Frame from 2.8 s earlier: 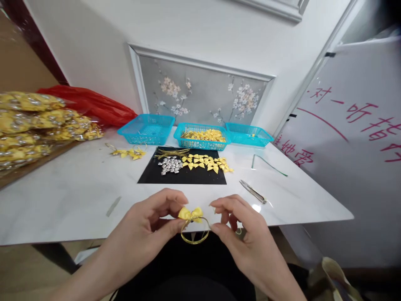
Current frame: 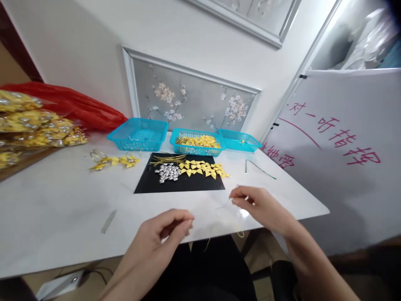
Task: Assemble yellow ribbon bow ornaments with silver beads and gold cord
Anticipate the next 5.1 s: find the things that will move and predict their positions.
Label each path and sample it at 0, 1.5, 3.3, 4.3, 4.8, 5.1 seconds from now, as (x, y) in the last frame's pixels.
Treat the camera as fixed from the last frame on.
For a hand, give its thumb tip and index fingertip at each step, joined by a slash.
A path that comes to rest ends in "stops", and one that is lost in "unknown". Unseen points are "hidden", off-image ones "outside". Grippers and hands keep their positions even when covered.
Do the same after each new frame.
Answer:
needle with yellow thread: (237, 209) (212, 236) (214, 207) (190, 222) (197, 243) (208, 244)
right hand: (231, 197)/(227, 201) (212, 217)/(214, 227) (222, 199)/(216, 208) (218, 210)/(212, 219) (208, 243)/(205, 262) (216, 237)/(213, 257)

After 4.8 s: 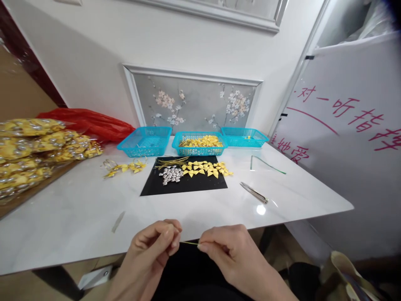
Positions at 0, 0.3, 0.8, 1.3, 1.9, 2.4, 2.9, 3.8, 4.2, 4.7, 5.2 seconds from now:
needle with yellow thread: (189, 243) (201, 244) (197, 248) (200, 249) (196, 244) (199, 240) (197, 240) (203, 238) (211, 210) (242, 213) (237, 212)
left hand: (177, 227)/(173, 242) (194, 246)/(198, 264) (201, 255)/(197, 267) (202, 261)/(199, 286) (196, 249)/(187, 263) (196, 244)/(188, 254) (190, 237)/(173, 244) (185, 243)/(173, 251) (163, 221)/(157, 223) (163, 221)/(157, 224) (168, 215)/(163, 220)
right hand: (202, 243)/(199, 261) (206, 238)/(203, 257) (203, 239)/(204, 260) (206, 229)/(204, 248) (205, 233)/(202, 253) (207, 224)/(204, 240) (211, 235)/(209, 252) (231, 220)/(228, 236) (258, 198)/(256, 206) (316, 191)/(318, 194) (314, 177)/(321, 189)

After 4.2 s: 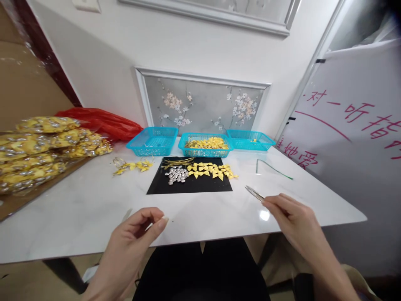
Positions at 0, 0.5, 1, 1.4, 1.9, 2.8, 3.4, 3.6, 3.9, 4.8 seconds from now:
needle with yellow thread: (216, 211) (248, 216) (242, 215) (272, 204) (223, 226) (227, 213) (215, 219) hidden hidden hidden
yellow ribbon bow: (232, 176) (232, 176) (232, 176) (232, 176) (232, 176) (221, 193) (205, 216) (207, 225) (204, 232) (198, 231)
left hand: (169, 219)/(163, 221) (170, 219)/(163, 222) (174, 213)/(168, 218) (178, 215)/(178, 211) (158, 209)/(157, 208) (198, 215)/(196, 210) (210, 221)/(204, 231) (210, 223)/(206, 235) (206, 216)/(203, 230) (195, 214)/(194, 227)
right hand: (264, 201)/(262, 209) (325, 197)/(328, 201) (324, 183)/(331, 196) (274, 169)/(275, 175) (235, 171)/(237, 168) (220, 193)/(225, 203) (214, 211)/(216, 221) (209, 210)/(210, 220) (205, 216)/(210, 229) (214, 217)/(209, 237)

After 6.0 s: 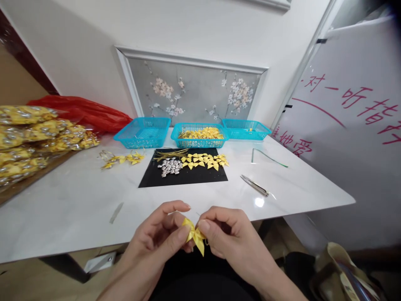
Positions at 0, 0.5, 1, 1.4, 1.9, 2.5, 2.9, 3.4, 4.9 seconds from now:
needle with yellow thread: (202, 226) (204, 239) (198, 239) (198, 231) (199, 220) (195, 227) (193, 237) (188, 241) (190, 247)
yellow ribbon bow: (195, 234) (197, 230) (196, 223) (188, 222) (182, 210) (186, 214) (191, 220) (193, 227) (193, 234)
left hand: (196, 222)/(190, 212) (196, 223)/(190, 227) (192, 220)/(187, 226) (190, 218)/(180, 215) (174, 227)/(180, 209) (186, 216)/(180, 214) (189, 221)/(184, 220) (190, 224)/(189, 226) (193, 234)/(190, 238)
right hand: (197, 220)/(197, 238) (195, 225)/(196, 234) (194, 221)/(198, 237) (195, 226)/(192, 233) (208, 213)/(193, 222) (207, 221)/(190, 223) (212, 223)/(194, 224) (209, 225)/(193, 232) (209, 230)/(194, 244)

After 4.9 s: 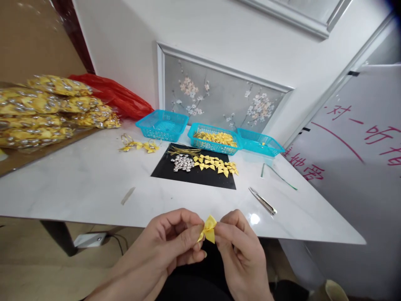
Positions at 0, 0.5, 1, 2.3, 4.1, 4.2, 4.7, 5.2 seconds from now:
needle with yellow thread: (201, 242) (201, 243) hidden hidden (235, 249) (221, 244) (211, 243) (236, 234)
yellow ribbon bow: (208, 230) (208, 231) (210, 234) (210, 236) (203, 203) (211, 210) (217, 216) (206, 205)
left hand: (213, 228)/(206, 232) (211, 229)/(204, 235) (211, 229)/(205, 236) (205, 230)/(205, 235) (198, 199)/(195, 203) (204, 204)/(204, 208) (211, 209)/(210, 218) (203, 200)/(205, 207)
right hand: (220, 230)/(207, 239) (219, 231)/(205, 241) (215, 231)/(203, 242) (216, 233)/(210, 230) (265, 222)/(258, 220) (240, 214)/(234, 217) (228, 203)/(220, 229) (237, 207)/(232, 208)

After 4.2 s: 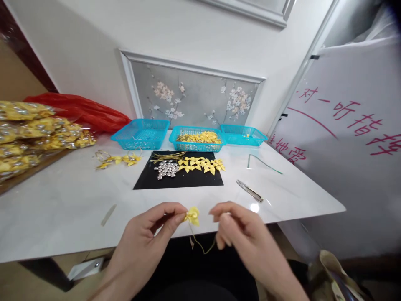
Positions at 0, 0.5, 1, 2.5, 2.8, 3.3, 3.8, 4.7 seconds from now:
needle with yellow thread: (204, 249) (193, 251) (218, 236) (196, 219) (195, 244) (201, 239) (205, 239) (204, 212)
yellow ribbon bow: (192, 217) (197, 222) (192, 211) (194, 207) stops
silver bead: hidden hidden hidden (188, 210) (189, 215) (189, 218) (193, 227) (190, 214)
left hand: (185, 212)/(187, 216) (192, 215)/(194, 224) (189, 206)/(193, 213) (196, 200)/(195, 215) (196, 214)/(193, 210) (193, 219)/(194, 211) (196, 223)/(196, 229) (193, 212)/(191, 213)
right hand: (220, 215)/(217, 218) (205, 206)/(204, 233) (216, 208)/(214, 210) (204, 214)/(191, 217) (203, 221)/(190, 229) (209, 223)/(193, 226) (209, 221)/(193, 227) (240, 205)/(234, 210)

